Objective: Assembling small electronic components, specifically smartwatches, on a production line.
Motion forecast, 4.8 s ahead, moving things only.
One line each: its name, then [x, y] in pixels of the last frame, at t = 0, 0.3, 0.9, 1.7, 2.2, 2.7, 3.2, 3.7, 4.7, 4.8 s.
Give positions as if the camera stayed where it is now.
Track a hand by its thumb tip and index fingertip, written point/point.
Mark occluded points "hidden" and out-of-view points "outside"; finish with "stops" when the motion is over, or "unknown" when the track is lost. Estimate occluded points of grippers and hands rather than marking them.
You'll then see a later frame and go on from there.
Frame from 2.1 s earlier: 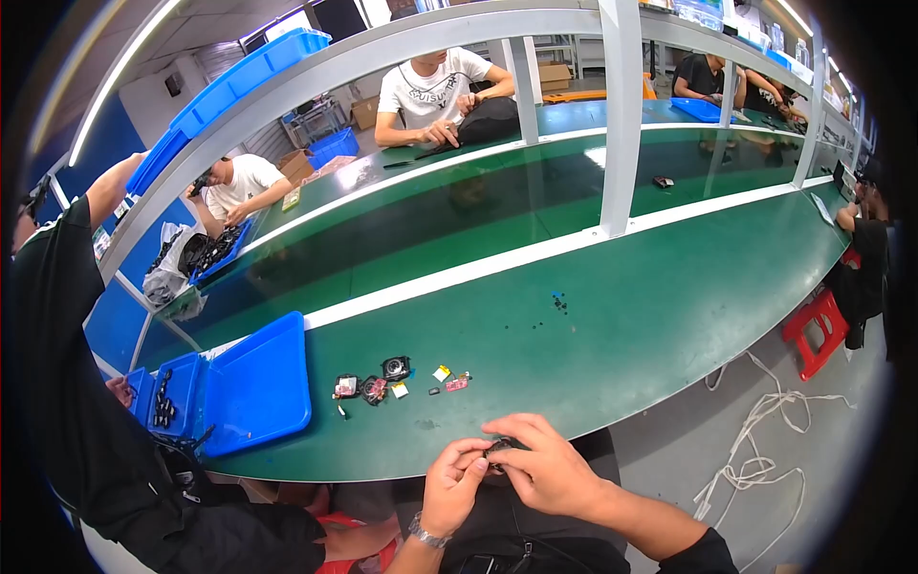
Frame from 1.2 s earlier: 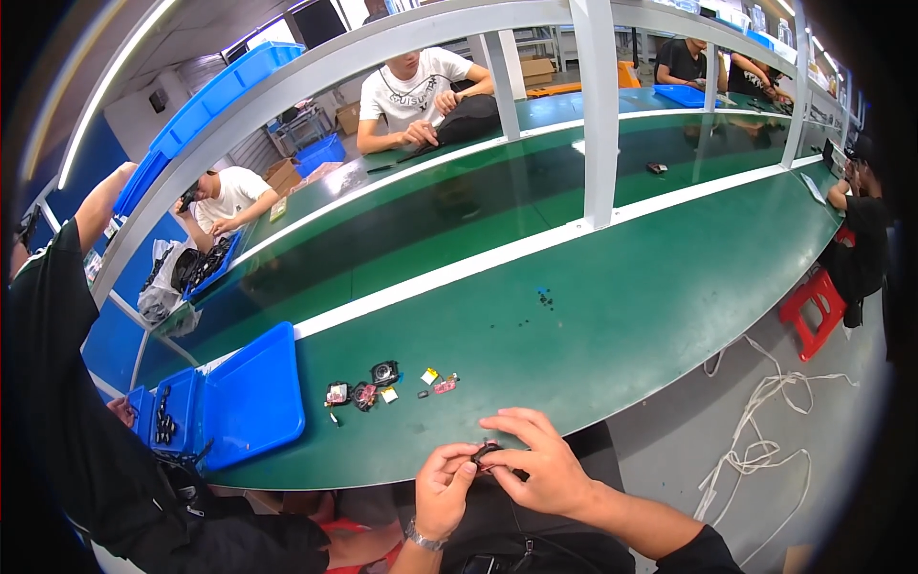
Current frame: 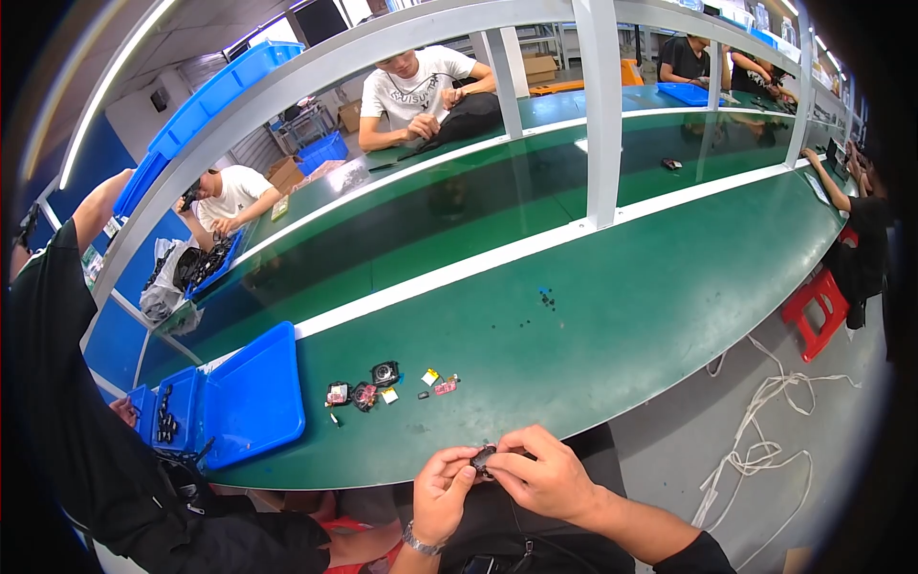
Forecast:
black smartwatch case with fitted circuit board and battery: [483, 461] [482, 460] [479, 464] [484, 460] [393, 240] [405, 247] stops
black smartwatch case: [384, 373] [384, 373] [384, 373] [384, 373] [384, 373] [384, 373] [382, 369] [426, 440] stops
left hand: [471, 467]/[471, 450] [470, 465]/[470, 448] [468, 464]/[472, 449] [476, 466]/[470, 449] [388, 232]/[387, 230] [372, 360]/[374, 352] [395, 450]/[396, 443] [430, 444]/[429, 417] [438, 442]/[434, 429] [438, 443]/[432, 430]
right hand: [496, 472]/[495, 462] [498, 469]/[492, 458] [497, 473]/[490, 458] [490, 461]/[487, 449] [519, 403]/[522, 394] [513, 399]/[514, 389] [406, 368]/[394, 357] [448, 413]/[442, 413] [467, 359]/[451, 346] [474, 356]/[458, 344]

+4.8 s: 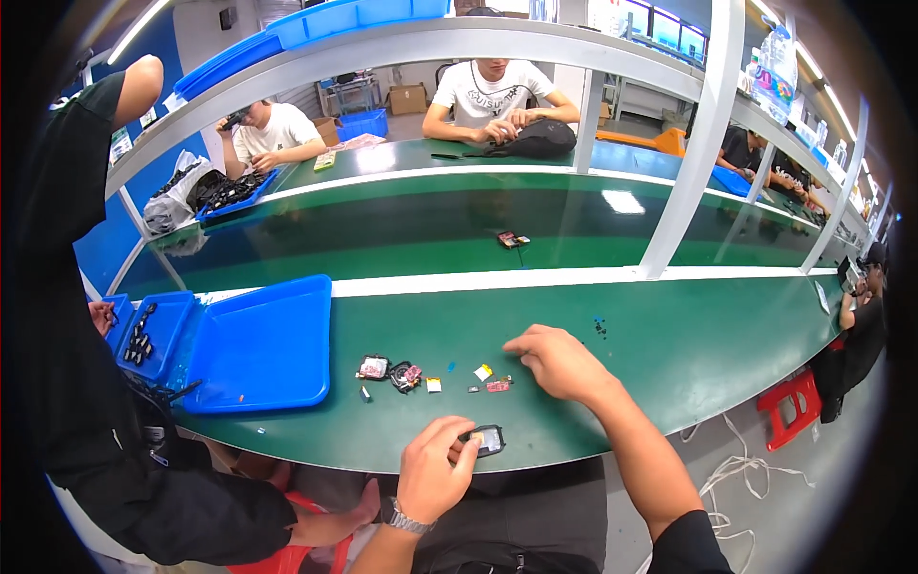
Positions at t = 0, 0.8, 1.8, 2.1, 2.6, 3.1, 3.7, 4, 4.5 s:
black smartwatch case: [486, 441] [497, 438] [506, 442] [490, 442] [519, 453] [518, 462] [518, 464] [513, 465] [511, 459]
red circuit board with yellow-edged battery: [496, 385] [525, 412] [571, 446] [558, 459] [519, 467] [517, 480] [522, 487] hidden hidden
left hand: [475, 440]/[471, 426] [512, 431]/[512, 411] [491, 443]/[495, 425] [476, 441]/[472, 422] [494, 467]/[497, 439] [486, 477]/[490, 454] [481, 478]/[483, 456] stops
right hand: [524, 362]/[510, 347] [543, 416]/[547, 407] [572, 440]/[568, 438] [539, 453]/[532, 451] [515, 471]/[518, 461] [505, 485]/[507, 472] [499, 486]/[499, 471] [495, 490]/[493, 474] [501, 485]/[499, 470]

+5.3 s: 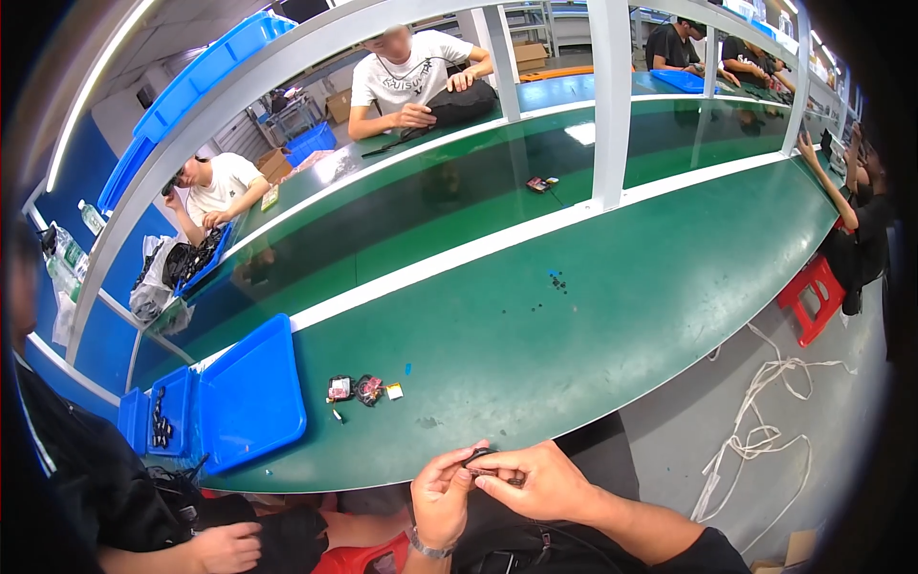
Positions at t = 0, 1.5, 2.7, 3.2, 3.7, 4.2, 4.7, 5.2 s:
right hand: [483, 480]/[475, 467] [507, 466]/[506, 456] [504, 459]/[501, 451] [498, 463]/[497, 453] [498, 462]/[495, 453] [500, 451]/[502, 446] [504, 456]/[503, 450] [502, 462]/[498, 455]

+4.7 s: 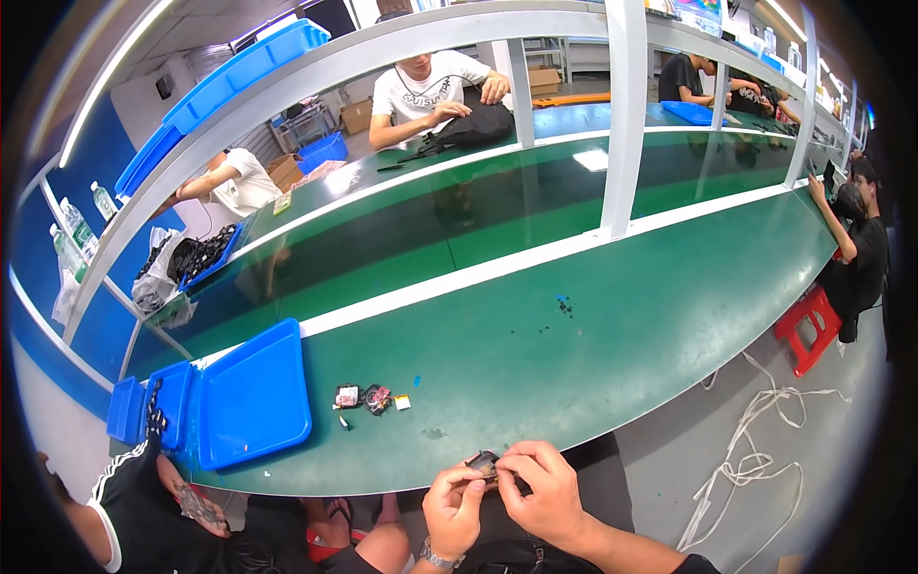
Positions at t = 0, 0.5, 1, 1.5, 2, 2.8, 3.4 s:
left hand: [479, 480]/[474, 473] [477, 484]/[470, 472] [467, 483]/[464, 465] [464, 482]/[458, 465] stops
right hand: [505, 470]/[505, 463] [503, 475]/[500, 467] [495, 487]/[487, 473] [497, 477]/[497, 469] [496, 472]/[498, 465] [492, 478]/[498, 474] [493, 479]/[497, 469]

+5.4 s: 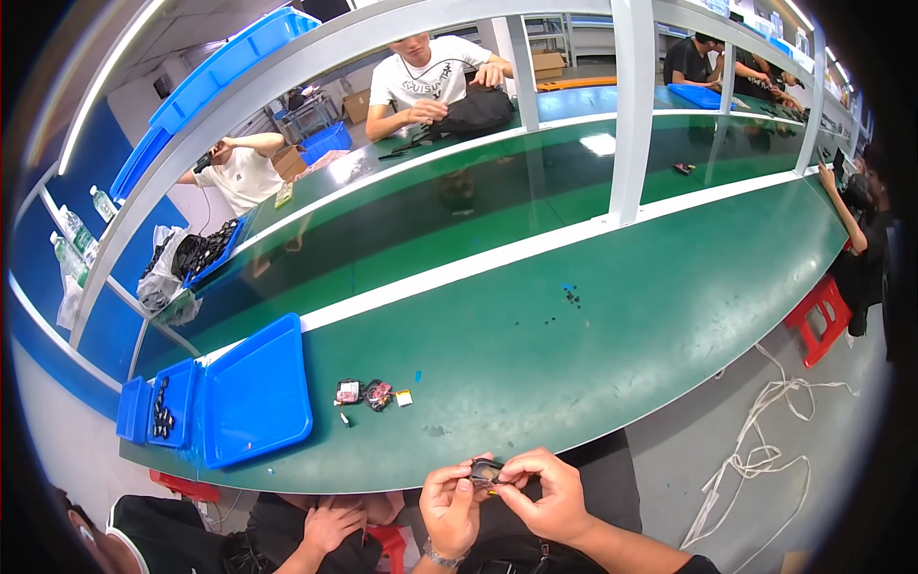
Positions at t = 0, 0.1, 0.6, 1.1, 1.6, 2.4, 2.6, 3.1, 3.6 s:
right hand: [496, 488]/[506, 474] [500, 488]/[503, 476] [503, 481]/[505, 474] [506, 473]/[506, 465] [504, 471]/[504, 466] [497, 469]/[504, 450] [497, 471]/[503, 455] [500, 470]/[502, 460] [495, 475]/[493, 461]

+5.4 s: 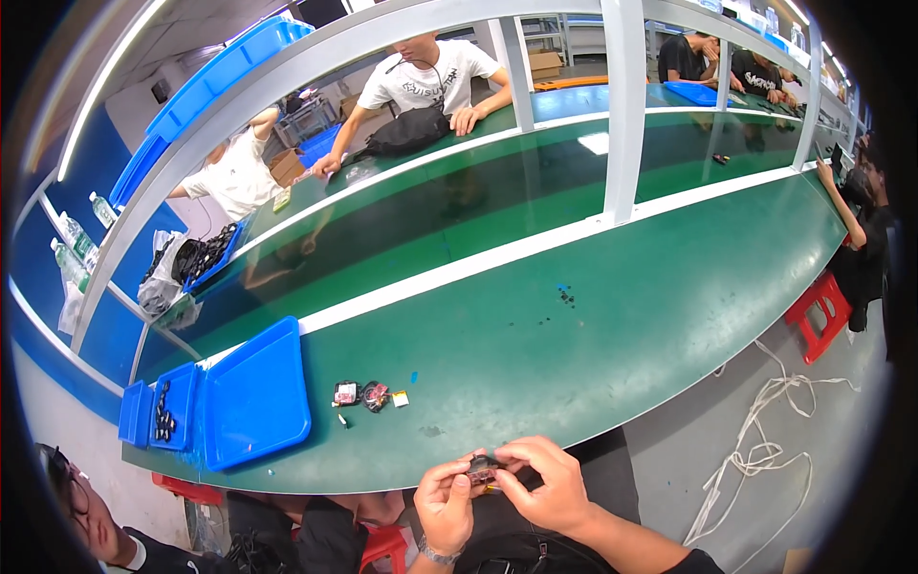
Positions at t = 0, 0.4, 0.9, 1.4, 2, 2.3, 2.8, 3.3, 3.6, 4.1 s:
left hand: [459, 478]/[458, 463] [466, 473]/[465, 459] [466, 472]/[471, 455] [471, 473]/[474, 455] [473, 469]/[473, 454] [474, 470]/[471, 457] [479, 481]/[471, 457] [480, 480]/[473, 453] stops

